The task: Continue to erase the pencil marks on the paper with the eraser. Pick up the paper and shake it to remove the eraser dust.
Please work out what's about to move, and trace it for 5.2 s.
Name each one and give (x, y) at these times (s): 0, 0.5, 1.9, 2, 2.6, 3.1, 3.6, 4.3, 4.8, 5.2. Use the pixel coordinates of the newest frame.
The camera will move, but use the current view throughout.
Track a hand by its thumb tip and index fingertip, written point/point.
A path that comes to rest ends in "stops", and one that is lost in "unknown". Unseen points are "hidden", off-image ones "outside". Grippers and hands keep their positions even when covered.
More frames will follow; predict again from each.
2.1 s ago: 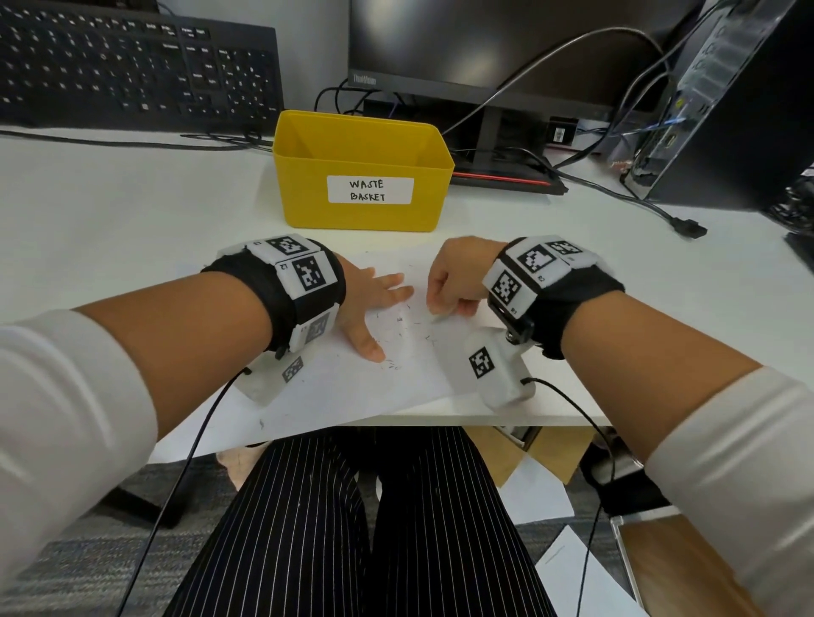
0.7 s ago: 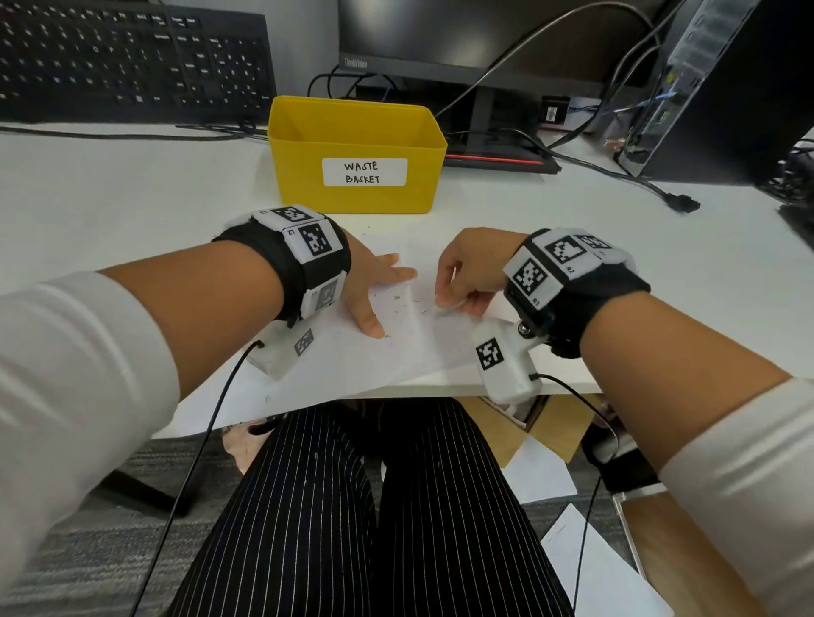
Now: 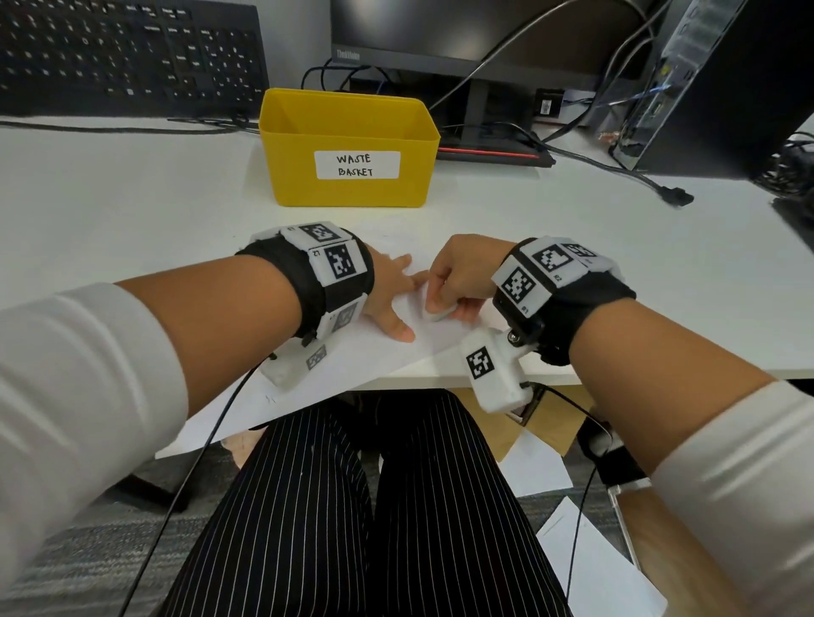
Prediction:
white sheet of paper: (362, 328) (367, 327) (344, 320) (351, 314) (375, 286) (375, 286) (375, 286) (370, 278) (368, 260) (356, 167)
small white eraser: (438, 312) (443, 300) (393, 294) (407, 291) (465, 252) (533, 271) hidden hidden hidden hidden
left hand: (411, 338)/(427, 272) (408, 345)/(428, 268) (375, 318)/(369, 270) (380, 321)/(380, 267) (359, 268)/(377, 252) (471, 267)/(475, 259) (407, 243)/(410, 236) (280, 300)/(238, 279) (238, 261)/(208, 245) (212, 126)/(194, 141)
right hand: (433, 308)/(438, 307) (431, 294)/(437, 292) (399, 284)/(397, 279) (413, 283)/(412, 279) (473, 246)/(474, 248) (545, 258)/(550, 256) (482, 267)/(497, 276) (447, 303)/(477, 298) (463, 274)/(486, 259) (475, 174)/(494, 148)

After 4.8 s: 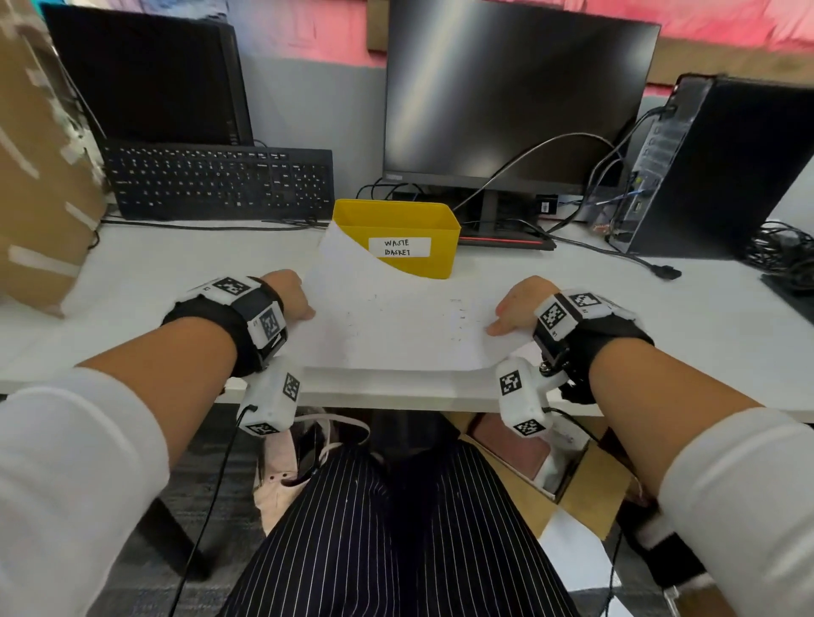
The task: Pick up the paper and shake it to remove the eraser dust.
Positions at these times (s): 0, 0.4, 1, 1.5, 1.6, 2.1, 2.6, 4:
white sheet of paper: (404, 315) (399, 247) (388, 188) (392, 192) (392, 189) (397, 182) (405, 195) (403, 185)
left hand: (314, 308)/(292, 298) (309, 220)/(296, 229) (319, 168)/(316, 181) (335, 191)/(329, 184) (346, 185)/(333, 173) (336, 175)/(337, 158) (343, 181)/(346, 163) (342, 177)/(342, 162)
right hand: (480, 323)/(499, 314) (485, 249)/(500, 232) (442, 188)/(461, 184) (444, 188)/(445, 187) (447, 185)/(443, 185) (422, 193)/(423, 160) (403, 192)/(415, 162) (364, 214)/(386, 237)

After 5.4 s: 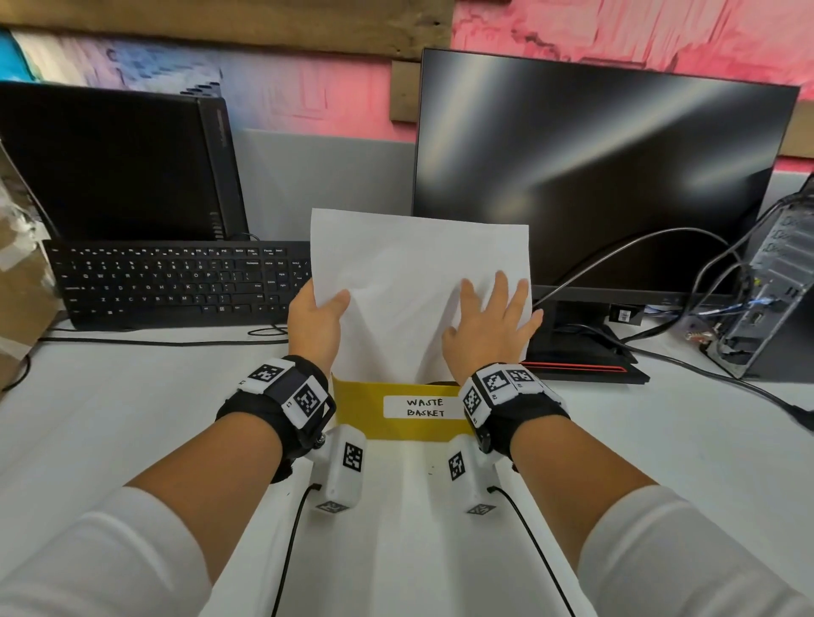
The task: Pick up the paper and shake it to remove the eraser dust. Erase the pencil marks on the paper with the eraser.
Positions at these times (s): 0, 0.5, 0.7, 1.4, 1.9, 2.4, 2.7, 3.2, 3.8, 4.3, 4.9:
white sheet of paper: (420, 303) (417, 305) (419, 301) (435, 289) (490, 573) (502, 590) (501, 609) outside outside outside (473, 616)
small white eraser: hidden hidden hidden (692, 601) (652, 592) (608, 582) (579, 576) outside outside outside (465, 570)
left hand: (342, 291)/(340, 266) (337, 288)/(334, 261) (335, 283)/(335, 260) (326, 260)/(310, 233) (376, 528)/(387, 514) outside/(387, 521) outside/(392, 517) outside/(404, 545) outside/(403, 540) outside/(406, 554) outside/(394, 539)
right hand: (451, 324)/(463, 287) (500, 312)/(494, 291) (516, 309)/(506, 287) (570, 298)/(563, 251) (634, 560)/(616, 508) (703, 587)/(697, 565) (568, 551)/(555, 512) outside outside outside/(376, 612) (464, 570)/(460, 549)

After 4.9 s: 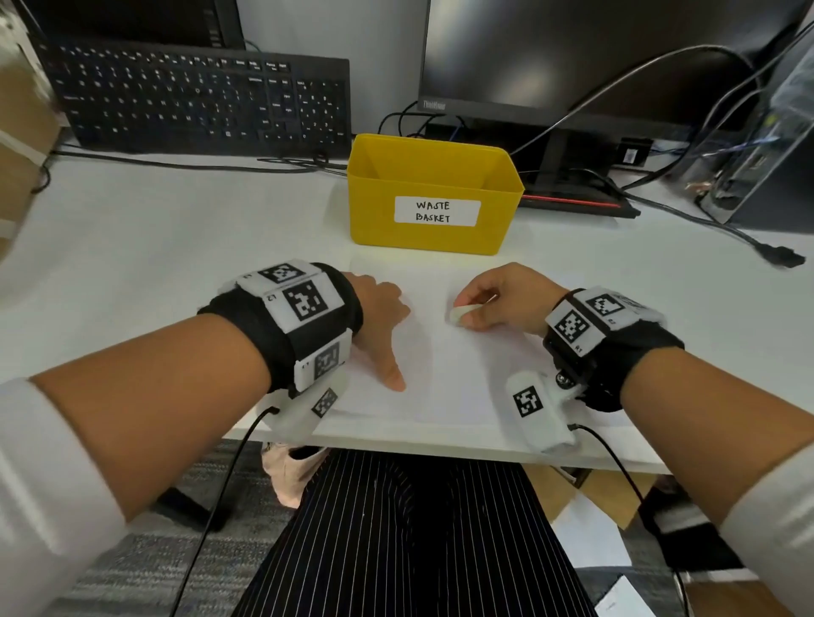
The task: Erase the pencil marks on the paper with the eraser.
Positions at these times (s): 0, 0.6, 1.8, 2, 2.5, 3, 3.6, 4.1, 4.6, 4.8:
white sheet of paper: (464, 350) (457, 352) (467, 355) (470, 355) (482, 358) stops
small white eraser: (462, 314) (434, 302) (461, 304) (487, 291) (499, 314) (502, 322) (499, 319) (487, 285) (498, 318) (479, 303)
left hand: (406, 383)/(403, 309) (422, 367)/(422, 290) (421, 372)/(425, 290) (421, 368)/(432, 288) (453, 384)/(471, 311) (449, 386)/(470, 312) (448, 384)/(458, 300) (444, 386)/(461, 303) (440, 391)/(468, 294) (441, 391)/(467, 294)
right hand: (460, 324)/(457, 313) (429, 308)/(429, 293) (458, 308)/(455, 298) (483, 293)/(483, 287) (493, 316)/(492, 305) (498, 324)/(490, 309) (492, 322)/(486, 309) (481, 288)/(476, 275) (492, 319)/(482, 306) (479, 304)/(472, 292)

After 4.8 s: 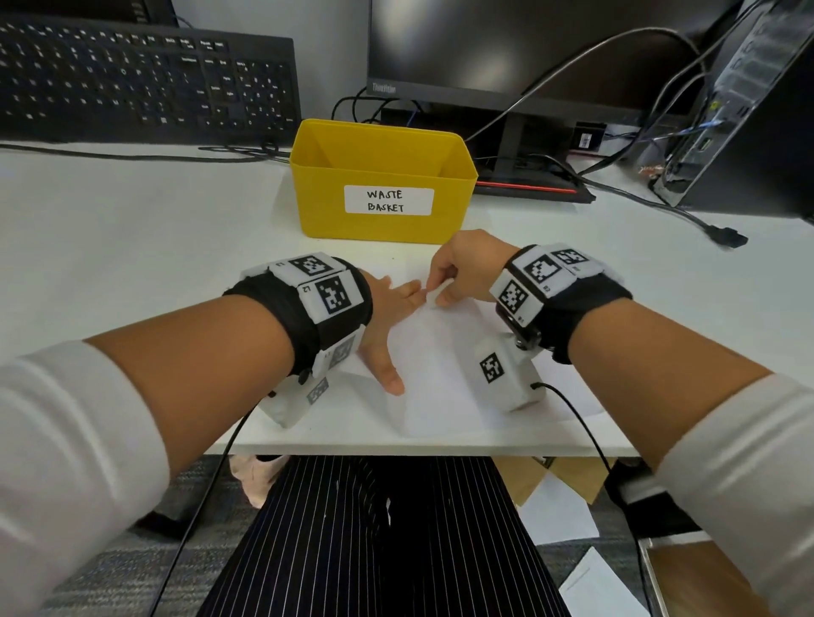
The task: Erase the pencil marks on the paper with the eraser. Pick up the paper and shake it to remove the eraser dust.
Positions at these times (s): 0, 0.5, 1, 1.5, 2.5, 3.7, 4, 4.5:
white sheet of paper: (440, 354) (438, 353) (455, 349) (457, 348) (416, 356) (405, 55) (399, 82) (432, 70)
small white eraser: (434, 295) (446, 309) (565, 293) hidden hidden (592, 330) hidden hidden
left hand: (397, 389)/(423, 286) (395, 387)/(416, 282) (438, 337)/(400, 343) (499, 393)/(494, 343) (293, 384)/(277, 368) (289, 122)/(285, 95) (337, 91)/(328, 80) (342, 49)/(356, 28)
right hand: (435, 297)/(429, 284) (446, 315)/(439, 301) (571, 280)/(578, 287) (587, 321)/(591, 323) (526, 379)/(548, 359) (499, 84)/(510, 75) (481, 118)/(488, 113) (336, 72)/(367, 7)

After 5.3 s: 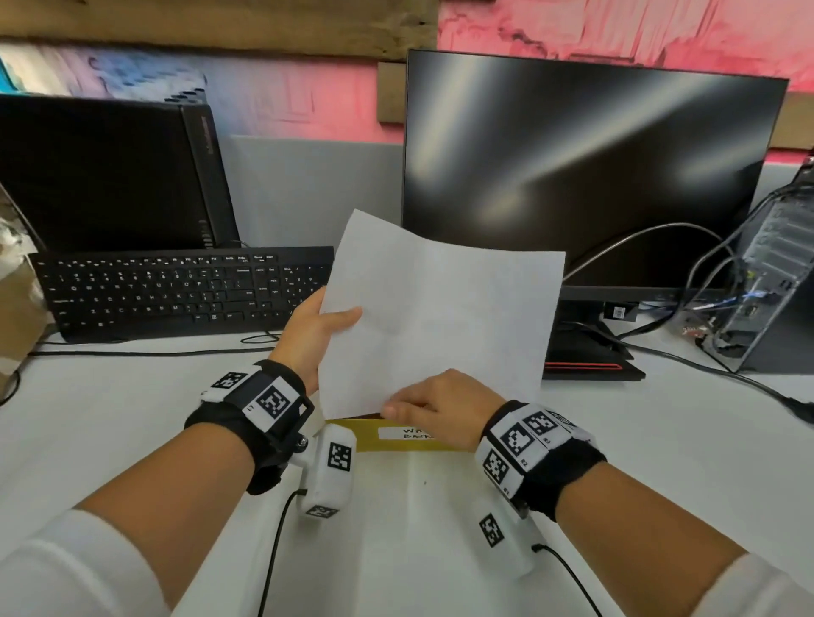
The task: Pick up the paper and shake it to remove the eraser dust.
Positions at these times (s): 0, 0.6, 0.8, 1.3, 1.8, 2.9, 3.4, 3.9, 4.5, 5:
white sheet of paper: (441, 331) (470, 425) (467, 428) (451, 389) (458, 391) (419, 391) (411, 358) (456, 534) (439, 601) (418, 469)
yellow bin labeled waste basket: (397, 433) (433, 560) (436, 551) stops
left hand: (359, 312)/(364, 286) (366, 415)/(384, 372) (361, 419)/(381, 382) (330, 383)/(339, 343) (334, 356)/(360, 340) (316, 384)/(320, 342) (284, 361)/(286, 314) (279, 501)/(311, 443) (320, 575)/(342, 567) (324, 433)/(337, 431)
right hand: (383, 408)/(385, 412) (409, 567)/(422, 567) (432, 458)/(427, 443) (423, 482)/(425, 392) (361, 522)/(358, 451) (470, 334)/(604, 242) (564, 394)/(600, 329) (682, 527)/(677, 415) (595, 596)/(601, 484) (540, 466)/(540, 399)

